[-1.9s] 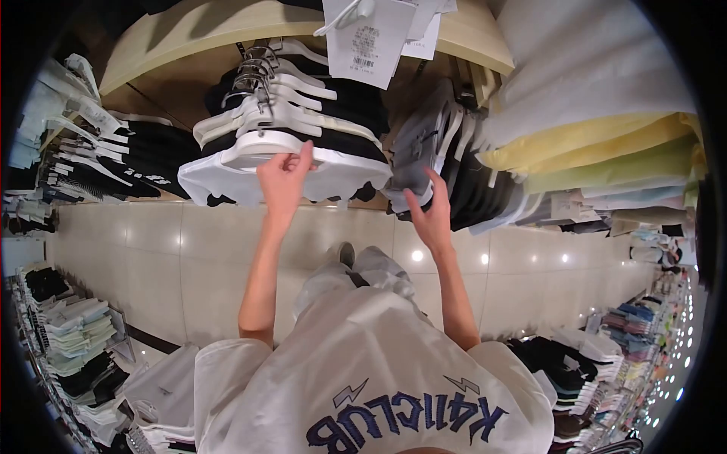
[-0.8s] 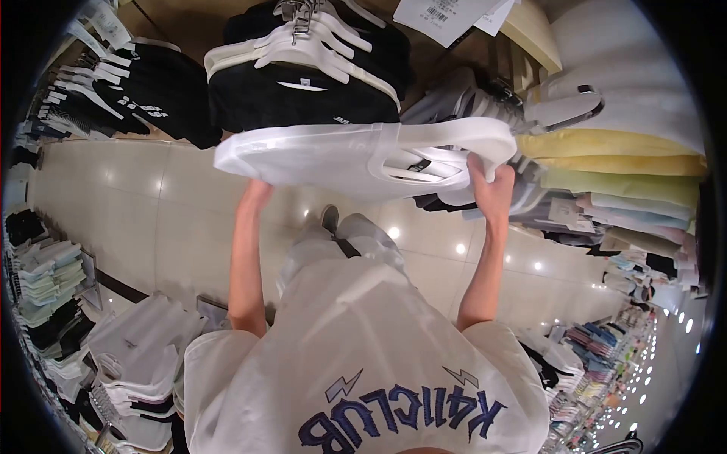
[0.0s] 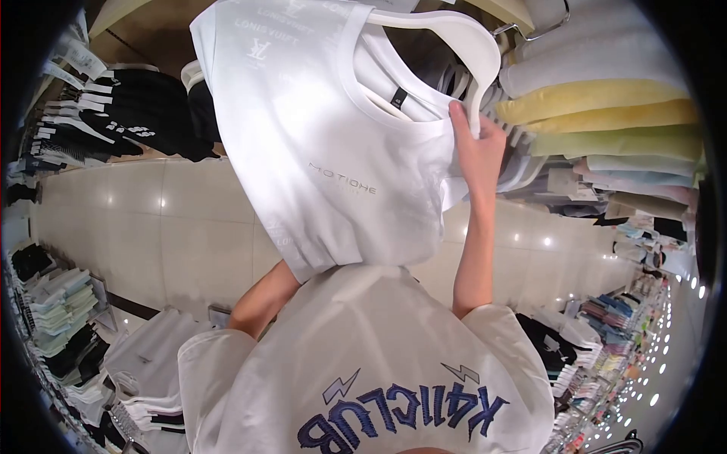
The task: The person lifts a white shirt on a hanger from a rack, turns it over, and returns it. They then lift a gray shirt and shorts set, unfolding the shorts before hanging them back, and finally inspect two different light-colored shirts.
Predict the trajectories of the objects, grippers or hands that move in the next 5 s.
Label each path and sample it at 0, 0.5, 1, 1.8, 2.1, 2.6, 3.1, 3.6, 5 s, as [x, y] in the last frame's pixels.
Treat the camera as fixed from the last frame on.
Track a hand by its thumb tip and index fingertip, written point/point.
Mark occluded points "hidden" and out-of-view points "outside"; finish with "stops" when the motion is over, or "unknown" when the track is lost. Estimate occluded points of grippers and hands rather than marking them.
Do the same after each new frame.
white T-shirt on a hanger: [338, 148] [338, 158] [351, 166] [362, 271] [376, 271] [408, 261] [419, 251] [413, 244] [373, 284]
right hand: [454, 105]/[452, 120] [469, 108]/[473, 123] [503, 133]/[510, 136] [492, 257]/[498, 262] [508, 270]/[505, 276] [533, 271]/[522, 270] [527, 269]/[519, 277] [525, 275]/[522, 280] [426, 283]/[432, 265]

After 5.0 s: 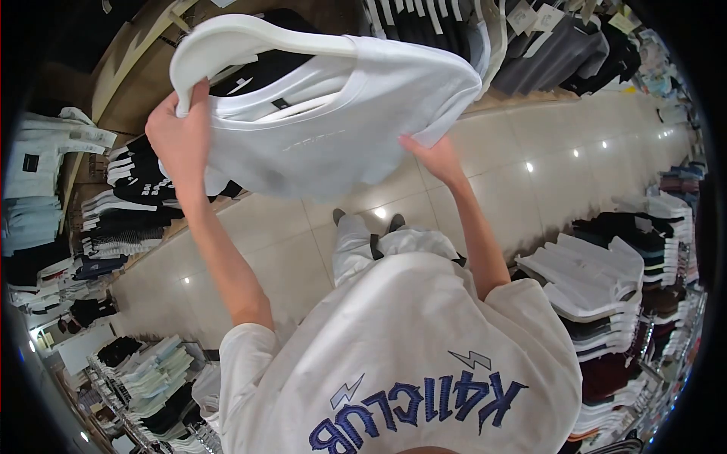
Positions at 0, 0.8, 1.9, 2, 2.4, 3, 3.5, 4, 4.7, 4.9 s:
white T-shirt on a hanger: [318, 136] [311, 143] [297, 130] [313, 130] [305, 134] [299, 137] [299, 139] [290, 142] [329, 154] [363, 153]
left hand: [205, 77]/[194, 88] [186, 101]/[188, 117] [132, 115]/[145, 137] [140, 110]/[154, 135] [152, 104]/[159, 127] [152, 106]/[160, 128] [163, 111]/[169, 129] [174, 115]/[169, 120] [310, 129]/[277, 135] [289, 146]/[262, 136]
right hand: [403, 136]/[409, 125] [449, 129]/[437, 119] [385, 139]/[397, 116] [391, 141]/[406, 120] [407, 122]/[408, 110] [382, 169]/[383, 150] [380, 145]/[380, 131] [399, 132]/[404, 118] [396, 101]/[419, 102] [437, 88]/[459, 97]

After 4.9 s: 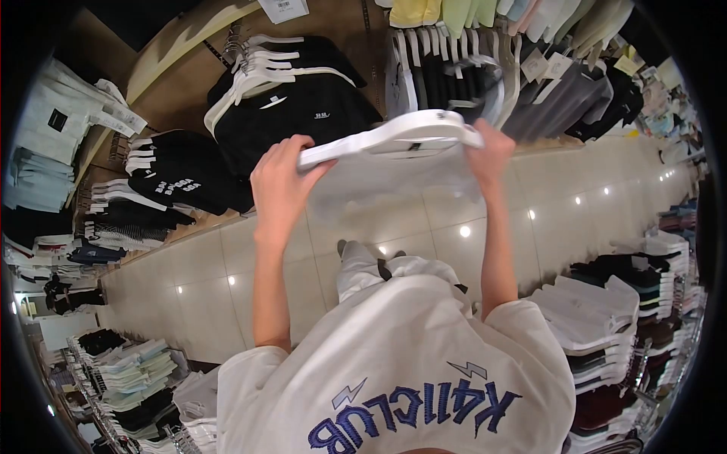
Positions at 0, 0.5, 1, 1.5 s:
white T-shirt on a hanger: [392, 176] [419, 177] [414, 175] [390, 139]
left hand: [329, 160]/[306, 146] [317, 190]/[325, 187] [293, 185]/[301, 175] [295, 212]/[323, 205]
right hand: [458, 126]/[476, 136] [518, 135]/[527, 143] [530, 137]/[534, 135] [494, 116]/[489, 131]

